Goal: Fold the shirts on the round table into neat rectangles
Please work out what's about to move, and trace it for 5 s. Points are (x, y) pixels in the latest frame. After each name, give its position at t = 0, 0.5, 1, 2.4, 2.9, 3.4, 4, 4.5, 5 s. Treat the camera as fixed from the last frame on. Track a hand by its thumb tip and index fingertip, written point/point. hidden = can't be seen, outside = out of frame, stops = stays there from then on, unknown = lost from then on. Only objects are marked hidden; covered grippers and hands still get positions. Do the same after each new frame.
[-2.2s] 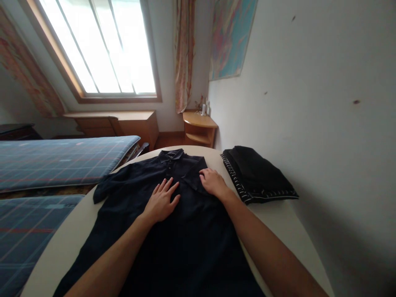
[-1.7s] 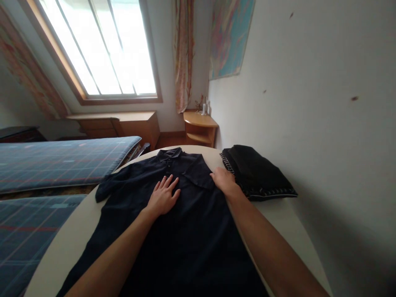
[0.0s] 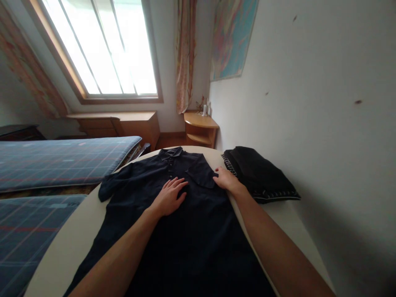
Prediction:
navy blue polo shirt: (177, 221) (177, 221) (176, 221) (164, 228) (164, 235) (163, 237) stops
left hand: (185, 194)/(188, 183) (182, 186)/(187, 175) (186, 190)/(195, 180) (178, 180)/(181, 178) (182, 189)/(182, 179) (173, 181)/(174, 178) (173, 183)/(173, 181) stops
right hand: (214, 176)/(216, 170) (198, 181)/(194, 173) (204, 200)/(207, 195) (188, 262)/(176, 231) outside (203, 219)/(205, 217) outside outside outside

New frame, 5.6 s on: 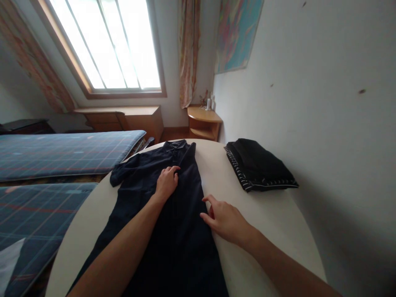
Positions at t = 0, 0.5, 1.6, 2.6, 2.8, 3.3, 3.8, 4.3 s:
navy blue polo shirt: (168, 218) (169, 216) (169, 217) (174, 222) (172, 222) (171, 207) (169, 203) (169, 203)
left hand: (176, 174)/(180, 169) (175, 173)/(180, 173) (178, 174)/(180, 169) (190, 188)/(192, 179) (190, 189)/(192, 178) (192, 189)/(192, 175) (190, 188)/(195, 176) (187, 187)/(190, 175)
right hand: (203, 215)/(203, 203) (197, 231)/(199, 219) outside unknown

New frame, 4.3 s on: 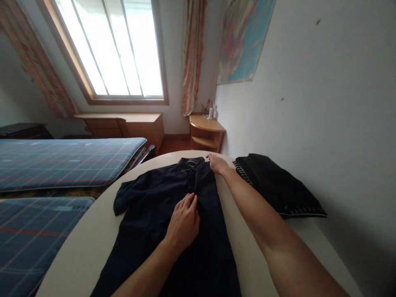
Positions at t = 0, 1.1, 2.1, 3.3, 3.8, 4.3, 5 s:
navy blue polo shirt: (173, 229) (174, 232) (178, 253) (196, 240) (202, 245) (204, 247) (201, 251)
left hand: (195, 211)/(198, 196) (193, 212)/(196, 194) (191, 203)/(196, 194) (197, 182)/(199, 176) (214, 201)/(210, 186) outside outside
right hand: (208, 161)/(206, 160) (201, 171)/(206, 165) (196, 250)/(196, 221) (247, 237)/(258, 248) (233, 218)/(235, 217) (233, 209)/(229, 210) (219, 222)/(212, 209)

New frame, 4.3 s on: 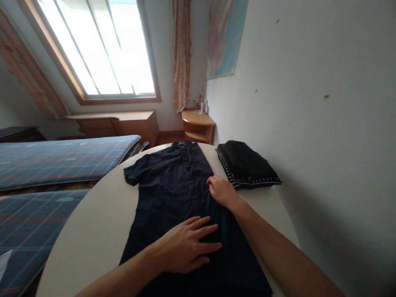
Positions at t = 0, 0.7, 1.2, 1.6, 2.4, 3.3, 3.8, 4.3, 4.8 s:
left hand: (210, 264)/(225, 249) (197, 290)/(224, 276) outside/(242, 295) (222, 287)/(233, 264) (127, 183)/(122, 176) (140, 183)/(142, 181) (152, 186)/(154, 183) (142, 183)/(145, 181) (144, 189)/(145, 189)
right hand: (210, 184)/(208, 185) (197, 194)/(193, 186) (201, 196)/(197, 187) (200, 192)/(200, 188) (183, 173)/(184, 167) (182, 173)/(181, 168) (166, 192)/(156, 184) (175, 180)/(167, 179) (175, 184)/(167, 179)

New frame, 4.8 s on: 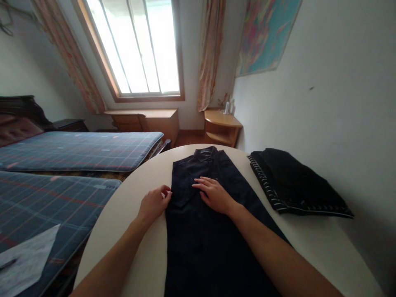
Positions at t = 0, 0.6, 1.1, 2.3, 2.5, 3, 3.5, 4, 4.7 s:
navy blue polo shirt: (209, 223) (210, 224) (210, 223) (210, 224) (209, 223) (210, 221) (214, 223) (223, 224) (231, 226)
left hand: (170, 192)/(170, 192) (175, 195)/(180, 186) (170, 193)/(168, 188) (168, 195)/(165, 196) (170, 195)/(167, 192) (177, 198)/(175, 199) (182, 202)/(180, 199) (197, 211)/(201, 206) (212, 232)/(218, 211)
right hand: (202, 192)/(194, 185) (201, 191)/(194, 185) (200, 189)/(196, 182) (195, 192)/(193, 183) (191, 188)/(192, 185) (174, 184)/(177, 171) (183, 177)/(184, 170) (196, 170)/(196, 165) (217, 185)/(214, 176)

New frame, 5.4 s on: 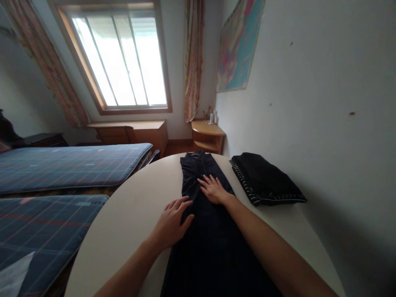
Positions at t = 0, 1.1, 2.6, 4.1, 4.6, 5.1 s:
navy blue polo shirt: (209, 223) (206, 215) (207, 215) (214, 224) (216, 225) (218, 224)
left hand: (190, 214)/(193, 202) (196, 235)/(199, 229) (206, 258)/(213, 252) unknown
right hand: (201, 188)/(198, 179) (205, 176)/(202, 171) (206, 175)/(203, 173) (208, 235)/(203, 209) (213, 226)/(210, 216) (206, 193)/(206, 194)

